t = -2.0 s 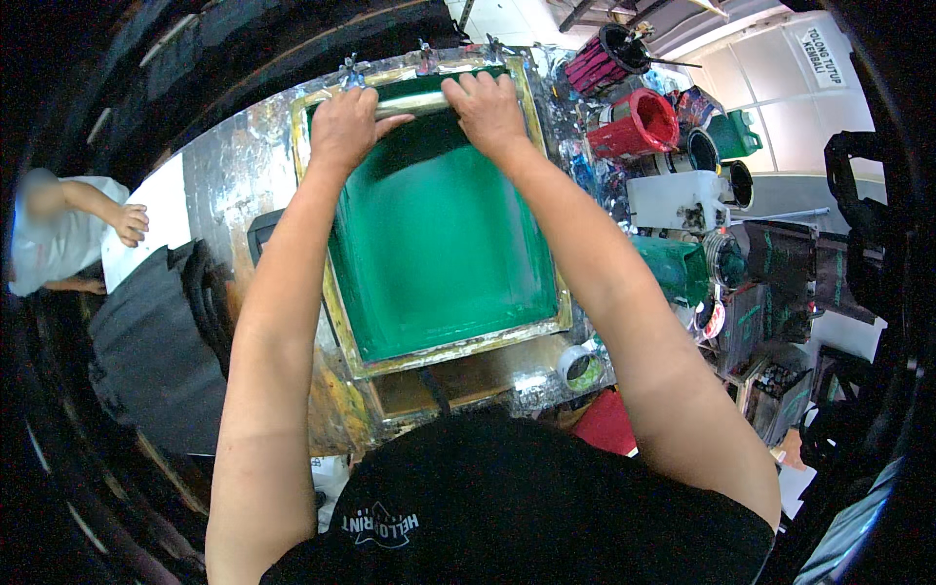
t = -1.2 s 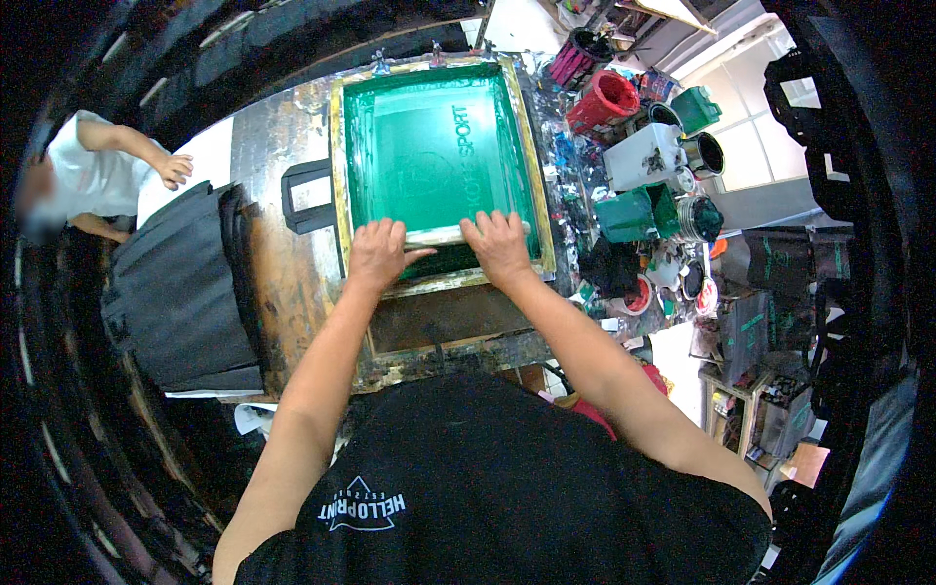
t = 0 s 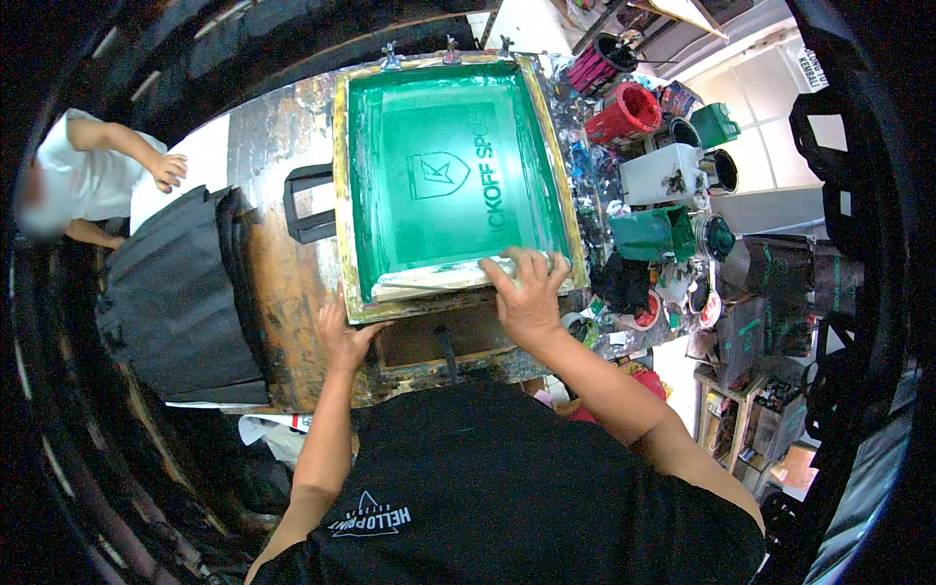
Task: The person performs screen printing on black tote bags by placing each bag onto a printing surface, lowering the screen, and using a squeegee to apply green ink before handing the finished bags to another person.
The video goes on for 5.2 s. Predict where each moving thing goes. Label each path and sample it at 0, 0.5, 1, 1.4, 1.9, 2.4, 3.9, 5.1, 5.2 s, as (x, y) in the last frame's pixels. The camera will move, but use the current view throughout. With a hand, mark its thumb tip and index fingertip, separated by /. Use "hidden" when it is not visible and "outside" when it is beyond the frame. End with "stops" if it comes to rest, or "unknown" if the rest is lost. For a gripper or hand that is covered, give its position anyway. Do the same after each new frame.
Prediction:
wooden squeegee: (456, 276) (422, 84) (411, 12) (406, 23) (396, 26) (416, 30) (413, 24) (397, 21) (393, 16)
screen printing frame with green ink: (453, 183) (461, 135) (454, 69) (442, 79) (429, 83) (452, 85) (451, 82) (440, 71) (440, 69)
black tote bag: (310, 203) (310, 203) (449, 183) (427, 193) (229, 262) hidden hidden hidden hidden
black tote bag: (178, 292) (178, 292) (178, 292) (178, 292) (178, 292) (178, 292) (166, 293) (190, 250) (201, 241)
left hand: (383, 320)/(342, 281) (294, 186)/(247, 163) (369, 266)/(339, 253) (297, 213)/(291, 209) (135, 311)/(122, 317) (359, 314)/(347, 308) (211, 282)/(201, 292) (216, 193)/(218, 199) (241, 189)/(241, 194)
right hand: (507, 283)/(485, 260) (463, 86)/(502, 35) outside (449, 5)/outside (456, 30)/outside (475, 34)/(525, 10) (463, 26)/(519, 7) (464, 16)/outside (461, 16)/outside

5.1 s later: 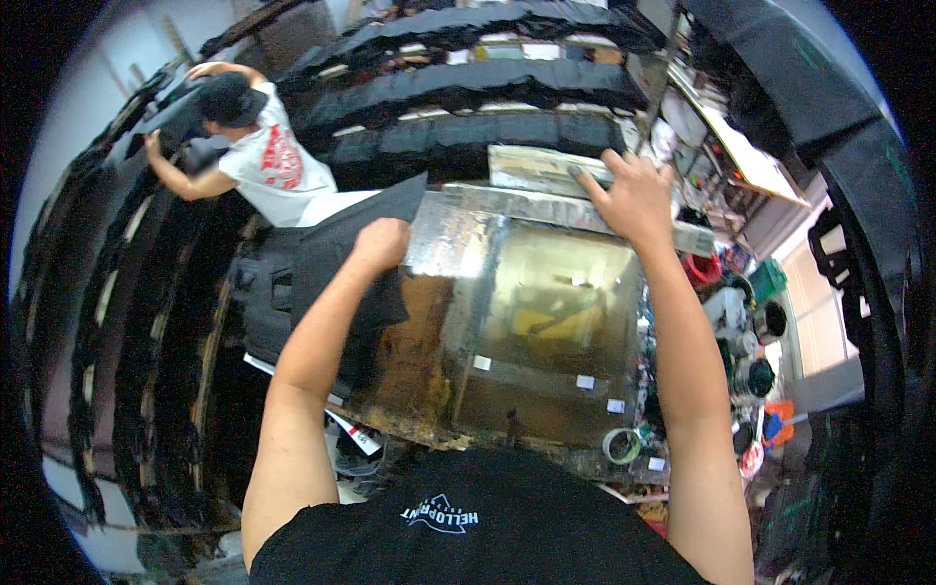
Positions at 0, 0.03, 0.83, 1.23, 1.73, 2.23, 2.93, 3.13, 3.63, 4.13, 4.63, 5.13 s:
wooden squeegee: (553, 173) (552, 170) (556, 164) (553, 170) (553, 175) (559, 208) (551, 317) (550, 313) (535, 339) (553, 247) (558, 230) (558, 225)
screen printing frame with green ink: (570, 212) (571, 211) (581, 200) (577, 201) (578, 209) (571, 250) (559, 295) (561, 294) (566, 293) (560, 301) (560, 311) (559, 295)
black tote bag: (355, 263) (366, 263) (536, 303) (552, 301) (559, 311) (454, 278) stops
left hand: (407, 233)/(403, 238) (423, 240)/(419, 245) (567, 390)/(564, 342) (571, 394)/(571, 346) (578, 416)/(576, 364) (458, 278)/(489, 262) (454, 348)/(474, 370) (452, 345)/(474, 365) (452, 345)/(466, 365) (450, 355)/(479, 371) (456, 366)/(477, 405) (544, 236)/(526, 216)
right hand: (584, 178)/(610, 164) (583, 177)/(609, 163) (579, 148)/(618, 155) (578, 149)/(618, 157) (577, 158)/(617, 162) (578, 221)/(606, 197) (589, 341)/(590, 305) (591, 333)/(590, 299) (580, 346)/(573, 330) (588, 261)/(582, 236) (590, 235)/(585, 206) (588, 232)/(580, 220)

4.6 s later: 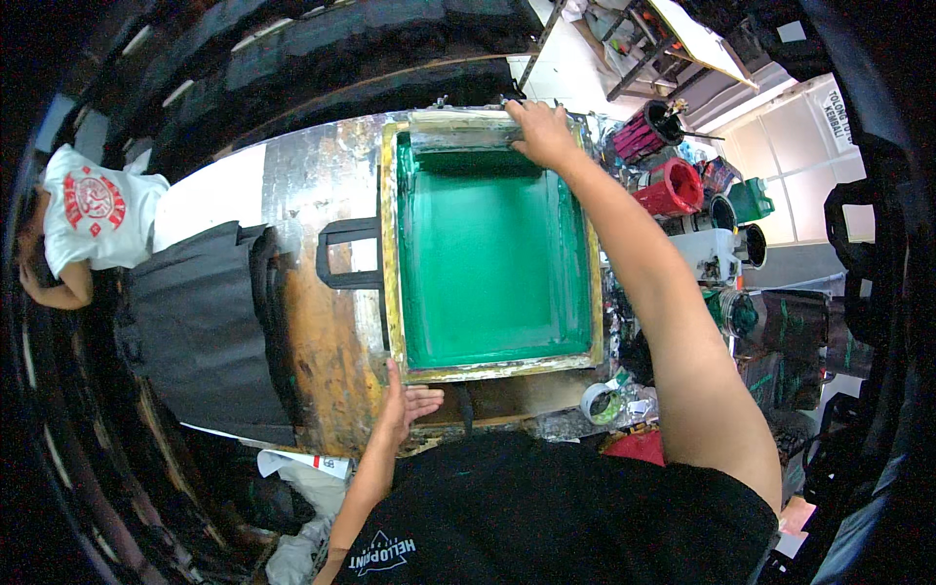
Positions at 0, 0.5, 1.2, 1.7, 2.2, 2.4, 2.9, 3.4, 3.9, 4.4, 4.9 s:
wooden squeegee: (471, 143) (473, 143) (488, 179) (493, 296) (487, 330) (480, 337) (481, 350) (491, 191) (497, 79) (490, 92) (469, 88)
screen printing frame with green ink: (491, 246) (497, 254) (497, 254) (497, 254) (497, 254) (497, 254) (500, 259) (512, 213) (520, 133) (523, 138) (504, 140)
black tote bag: (348, 253) (348, 253) (348, 253) (348, 253) (348, 253) (348, 253) (348, 253) (348, 253) (489, 240) (419, 279) (230, 359)
left hand: (388, 363)/(426, 385) (459, 172)/(424, 146) (470, 193)/(431, 178) (472, 313)/(438, 296) (473, 348)/(440, 314) (438, 374)/(387, 332) (425, 379)/(392, 344) (356, 271)/(293, 226) (418, 319)/(386, 309) (258, 299)/(261, 290) (162, 438)/(164, 447)
right hand: (517, 143)/(506, 106) (514, 140)/(500, 125) (534, 189)/(529, 176) (543, 300)/(536, 287) (526, 334)/(529, 309) (525, 345)/(528, 318) (525, 362)/(527, 333) (543, 220)/(603, 168) (565, 98)/(618, 75) (554, 105)/(608, 82) (552, 108)/(607, 85)

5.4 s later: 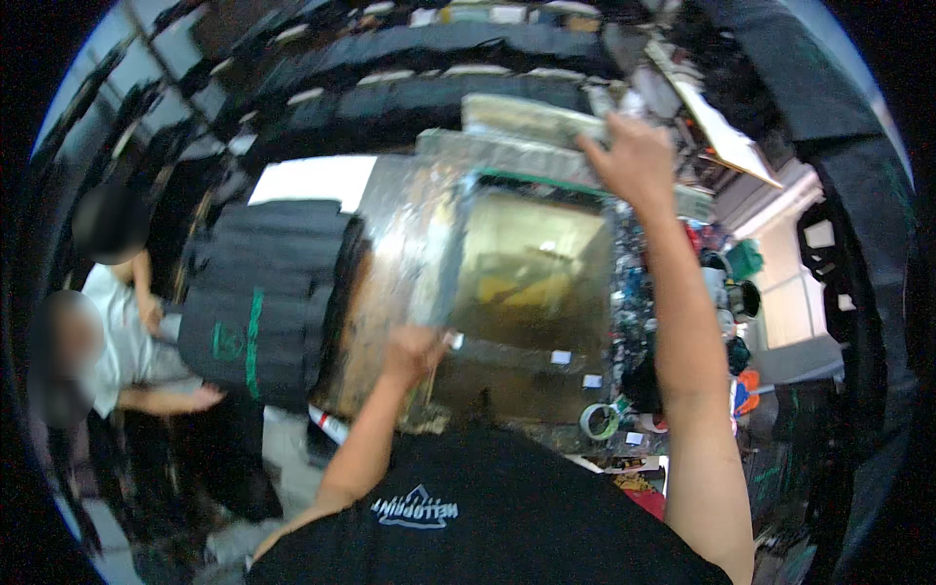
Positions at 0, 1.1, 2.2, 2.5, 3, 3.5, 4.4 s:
wooden squeegee: (538, 121) (531, 133) (535, 137) (532, 128) (537, 136) stops
black tote bag: (278, 241) (263, 283) (438, 279) (470, 270) (499, 284) (509, 282) (523, 280)
left hand: (443, 334)/(431, 336) (306, 284)/(305, 288) (516, 288)/(514, 286) (561, 264)/(554, 266) (529, 391)/(521, 339) unknown

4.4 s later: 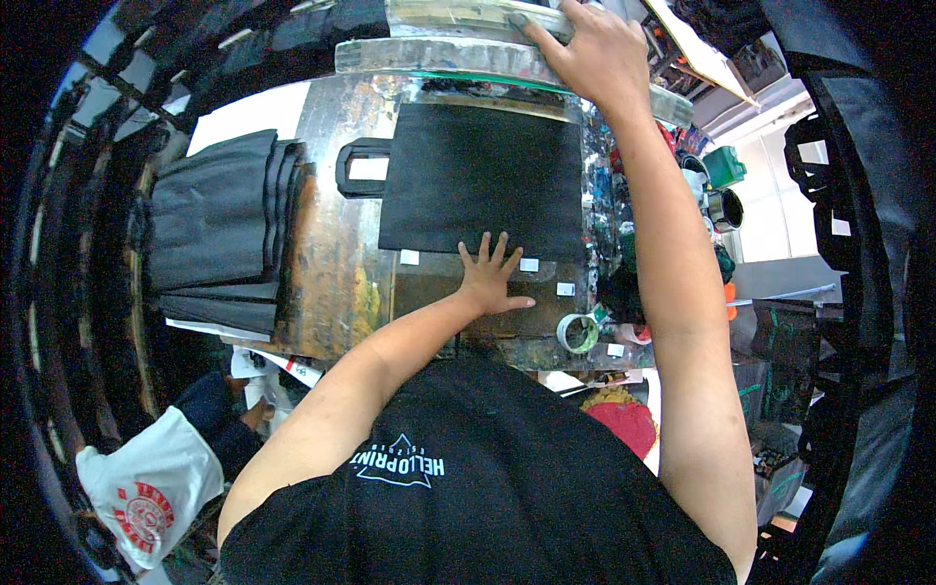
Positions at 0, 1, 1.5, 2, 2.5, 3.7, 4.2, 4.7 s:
wooden squeegee: (480, 20) (474, 211) (472, 164) (491, 94) (481, 86) (477, 172) (469, 244) (466, 244)
screen printing frame with green ink: (505, 64) (490, 169) (487, 177) (491, 184) (487, 169) stops
black tote bag: (483, 183) (364, 166) stops
left hand: (532, 303)/(517, 246) (364, 244)/(402, 255) (367, 253)/(402, 265) (359, 253)/(407, 275) (411, 160)/(398, 156) (459, 180)/(437, 166) (455, 255)/(429, 240) (428, 279)/(387, 225)
right hand: (520, 18)/(573, 23) (523, 237)/(527, 201) (517, 186)/(516, 155) (526, 112)/(527, 83) (521, 101)/(519, 81) (514, 179)/(511, 169) (509, 250)/(505, 236) (510, 254)/(494, 226)

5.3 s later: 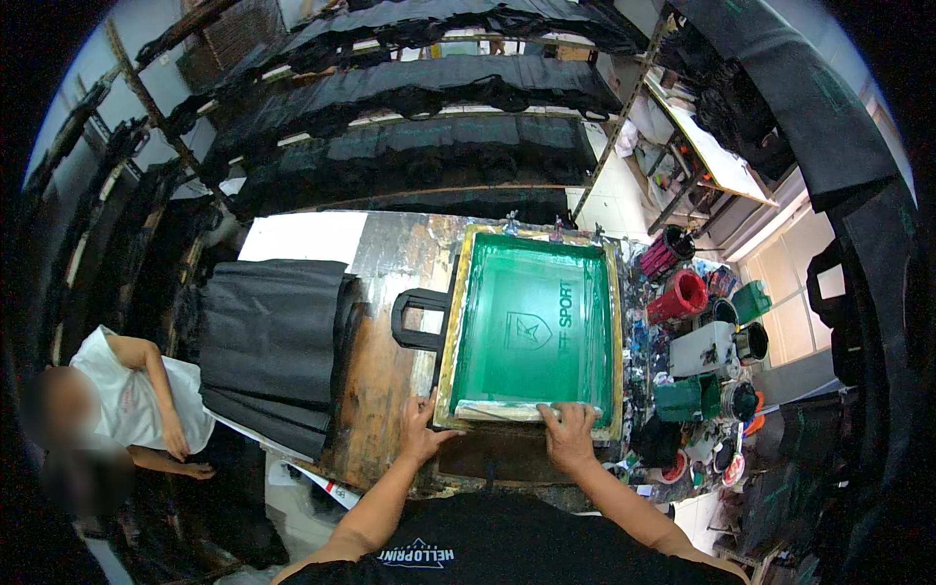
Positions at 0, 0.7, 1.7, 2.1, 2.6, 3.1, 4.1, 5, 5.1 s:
wooden squeegee: (519, 412) (543, 229) (544, 215) (547, 207) (540, 205) (541, 205) (550, 230) (519, 376) (519, 376)
screen printing frame with green ink: (532, 328) (555, 263) (560, 255) (563, 245) (555, 243) (556, 234) (564, 263) (534, 331) (537, 329)
black tote bag: (420, 319) (420, 319) (534, 345) (526, 373) (320, 365) (127, 548) stops
black tote bag: hidden hidden hidden (512, 400) (512, 400) (530, 346) (421, 321) stops
left hand: (459, 431)/(436, 388) (456, 319)/(398, 278) (440, 361)/(433, 366) (392, 295)/(387, 301) (213, 391)/(218, 399) (530, 437)/(528, 389) (534, 394)/(517, 353) (422, 397)/(448, 394) (421, 398)/(452, 395)
right hand: (552, 426)/(542, 407) (568, 236)/(599, 211) (577, 223)/(607, 205) (580, 217)/(612, 204) (575, 212)/(607, 200) (575, 210)/(610, 194) (581, 245)/(612, 219) (562, 394)/(561, 366) (563, 391)/(560, 362)

